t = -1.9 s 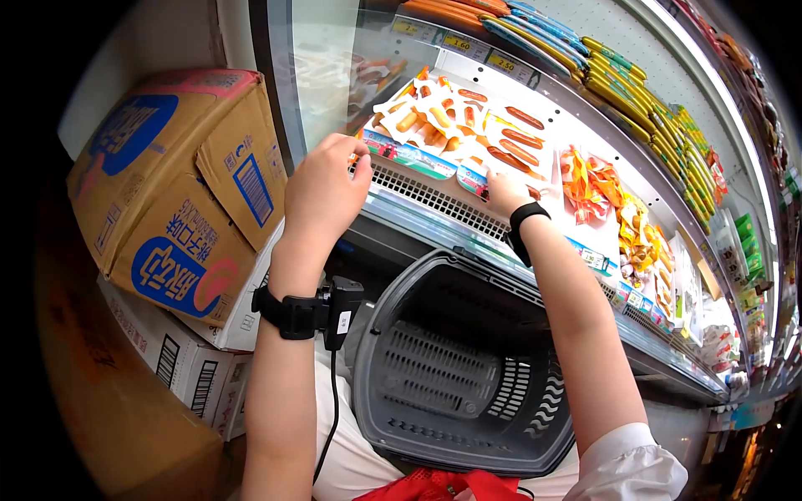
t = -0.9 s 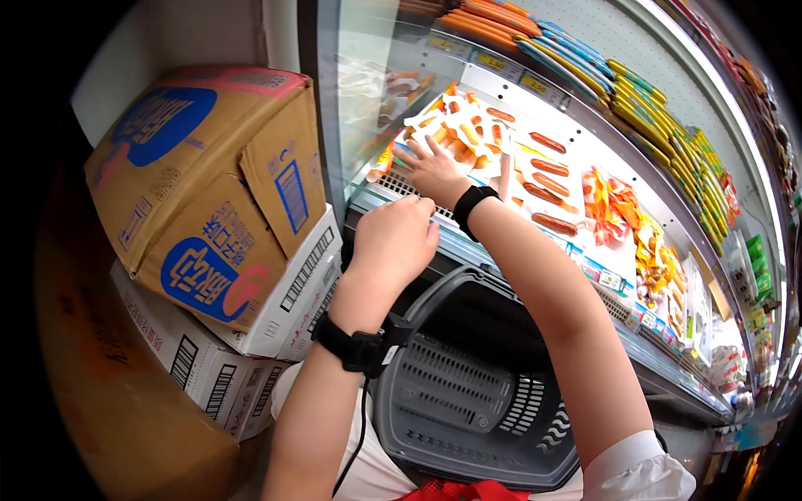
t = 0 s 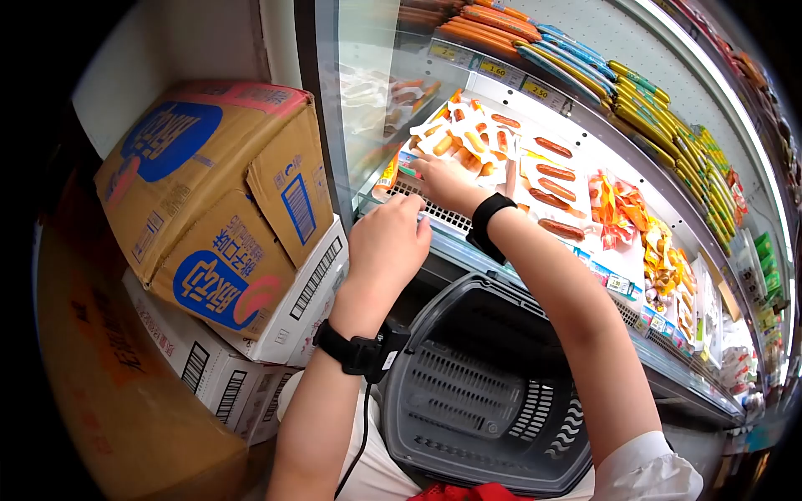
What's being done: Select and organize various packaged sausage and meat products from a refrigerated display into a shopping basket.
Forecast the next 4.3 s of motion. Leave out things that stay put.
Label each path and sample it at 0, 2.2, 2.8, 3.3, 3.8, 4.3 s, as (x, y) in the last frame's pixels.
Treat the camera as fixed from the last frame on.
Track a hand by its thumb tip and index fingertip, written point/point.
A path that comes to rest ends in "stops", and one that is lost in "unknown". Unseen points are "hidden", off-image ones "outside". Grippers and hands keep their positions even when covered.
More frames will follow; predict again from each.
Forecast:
yellow tapered sausage packet with a clear and white back: (387, 175) hidden (514, 255) (505, 246) (529, 263) (581, 344)
white tray of assorted mini sausages: (464, 147) (483, 147) stops

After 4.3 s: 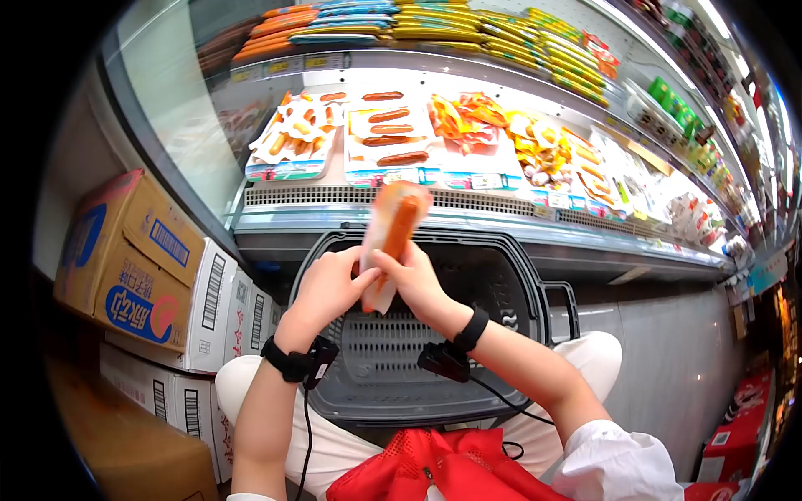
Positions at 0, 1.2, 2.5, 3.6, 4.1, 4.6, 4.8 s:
yellow tapered sausage packet with a clear and white back: (393, 240) (362, 331) stops
left hand: (371, 263)/(367, 259) (236, 201)/(233, 204) (335, 282)/(323, 266) unknown
right hand: (377, 254)/(376, 241) (356, 337)/(359, 334) (522, 254)/(515, 249) (513, 259)/(508, 255) (510, 260)/(505, 256) (507, 261)/(503, 257) (504, 261)/(496, 258)

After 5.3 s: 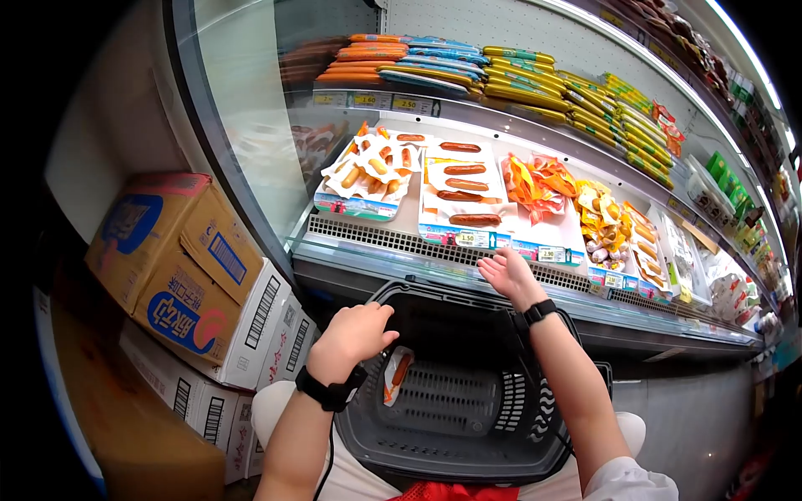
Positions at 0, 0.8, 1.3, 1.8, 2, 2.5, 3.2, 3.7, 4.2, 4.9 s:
small red sausage in a white wrapper: (411, 138) (411, 138) (411, 138) (411, 138) (411, 138) (405, 137) (405, 141) (391, 150) (399, 152) (399, 152)
left hand: (394, 332)/(386, 312) (365, 316)/(358, 297) (374, 323)/(367, 304) (372, 327)/(366, 308) (369, 320)/(365, 302) (375, 319)/(371, 297) (377, 313)/(373, 292) (374, 310)/(370, 292) (366, 300)/(361, 283) (368, 301)/(360, 290)
right hand: (497, 246)/(491, 252) (477, 242)/(476, 237) (440, 210)/(439, 208) (409, 158)/(421, 151) (403, 155)/(413, 155) (404, 149)/(411, 145) (411, 151)/(409, 140) (382, 157)/(393, 155) (477, 214)/(489, 196) (485, 220)/(482, 228)

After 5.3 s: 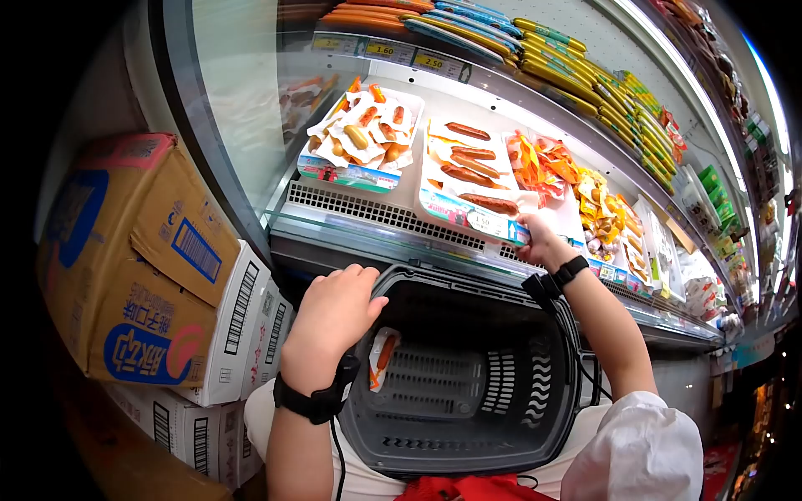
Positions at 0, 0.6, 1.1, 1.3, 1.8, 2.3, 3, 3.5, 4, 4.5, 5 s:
yellow tapered sausage packet with a clear and white back: (383, 357) (383, 357) hidden hidden hidden hidden (391, 360) (395, 365) (504, 376) (501, 388) (501, 383)
long orange sausage packet: (489, 203) (489, 203) (545, 370) (526, 360) (518, 393) (511, 378) (561, 352) (601, 316) (598, 347) (564, 387) (546, 400)
white tray of long red sausages: (472, 177) (496, 230) stops
left hand: (380, 299)/(372, 276) (400, 306)/(392, 286) (514, 319)/(532, 314) (526, 360)/(520, 334) (520, 388)/(502, 375) (476, 387)/(489, 361) (407, 357)/(402, 344) (403, 358)/(395, 346) (520, 381)/(518, 363) (519, 386)/(513, 374) (516, 402)/(515, 371)
right hand: (513, 216)/(510, 223) (550, 238)/(543, 245) (564, 381)/(568, 379) (533, 407)/(535, 399) (549, 350)/(533, 346) (535, 349)/(532, 345) (567, 336)/(559, 334) (605, 325)/(599, 321) (604, 327)/(596, 323) (579, 347)/(571, 340) (553, 357)/(544, 355)

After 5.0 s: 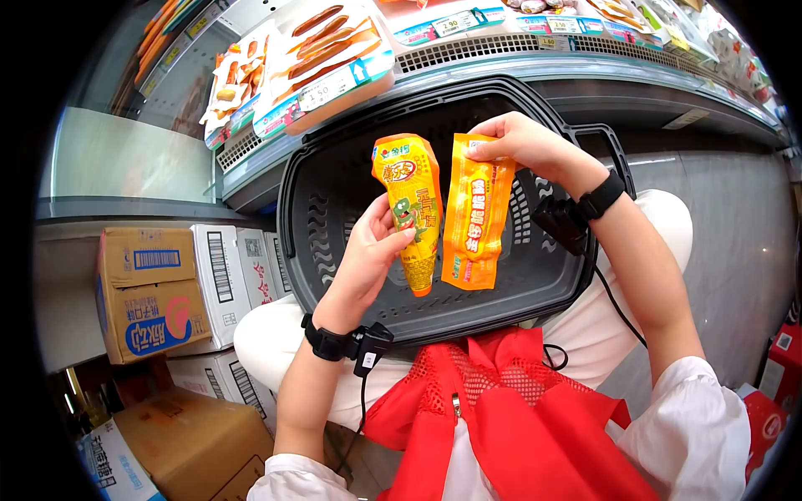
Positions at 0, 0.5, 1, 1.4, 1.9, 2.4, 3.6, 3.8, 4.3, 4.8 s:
yellow tapered sausage packet with a clear and white back: (410, 209) (408, 210) (404, 212) (397, 212) (442, 247) (217, 209) (235, 211) (299, 211) (377, 228) (387, 224)
long orange sausage packet: (477, 212) (471, 207) (479, 153) (496, 147) (475, 182) (209, 134) (197, 151) (262, 125) (359, 133) (400, 138)
short orange sausage packet: hidden hidden hidden hidden hidden hidden (166, 121) (256, 175) (374, 230) (406, 211)
left hand: (415, 229)/(413, 188) (410, 226)/(413, 188) (393, 229)/(402, 186) (406, 209)/(402, 189) (458, 260)/(462, 232) (243, 217)/(239, 189) (239, 200)/(251, 183) (310, 207)/(319, 187) (378, 209)/(387, 201) (411, 220)/(412, 206)
right hand: (468, 147)/(464, 150) (467, 147)/(460, 150) (489, 118)/(484, 120) (520, 82)/(512, 78) (473, 134)/(463, 129) (251, 34)/(254, 29) (276, 32)/(281, 28) (400, 138)/(413, 127) (433, 236)/(424, 220) (434, 216)/(434, 199)

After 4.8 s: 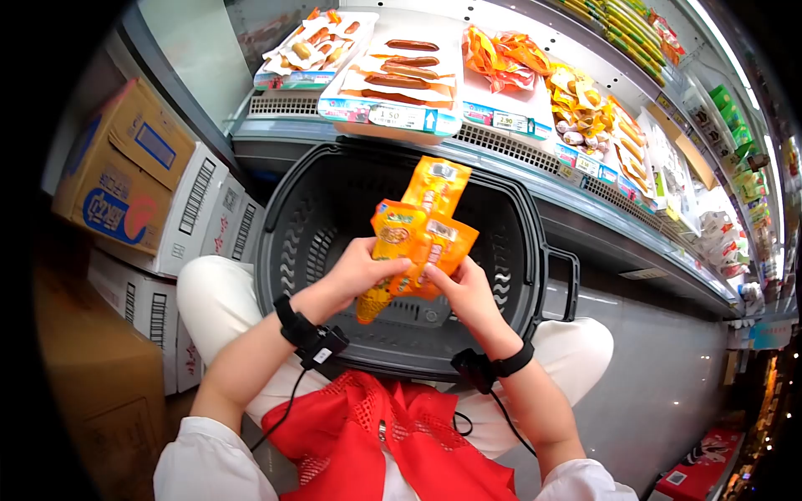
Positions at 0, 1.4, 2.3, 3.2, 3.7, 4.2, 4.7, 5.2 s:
yellow tapered sausage packet with a clear and white back: (388, 254) (392, 247) (354, 222) (389, 250) (377, 280) hidden hidden hidden
long orange sausage packet: (435, 193) (450, 255) (434, 305) (443, 305) stops
short orange sausage packet: (435, 256) (506, 245) (428, 281) stops
left hand: (411, 261)/(413, 251) (409, 241)/(410, 232) (362, 193)/(368, 193) (382, 227)/(383, 213) (320, 192)/(325, 168) (289, 173)/(292, 153) (305, 177)/(309, 160) (301, 176)/(304, 157)
right hand: (430, 267)/(434, 254) (528, 238)/(510, 220) (428, 274)/(430, 274) (386, 253)/(384, 247) (376, 271)/(382, 272) (304, 260)/(304, 253) (411, 86)/(414, 53) (407, 90)/(407, 70)

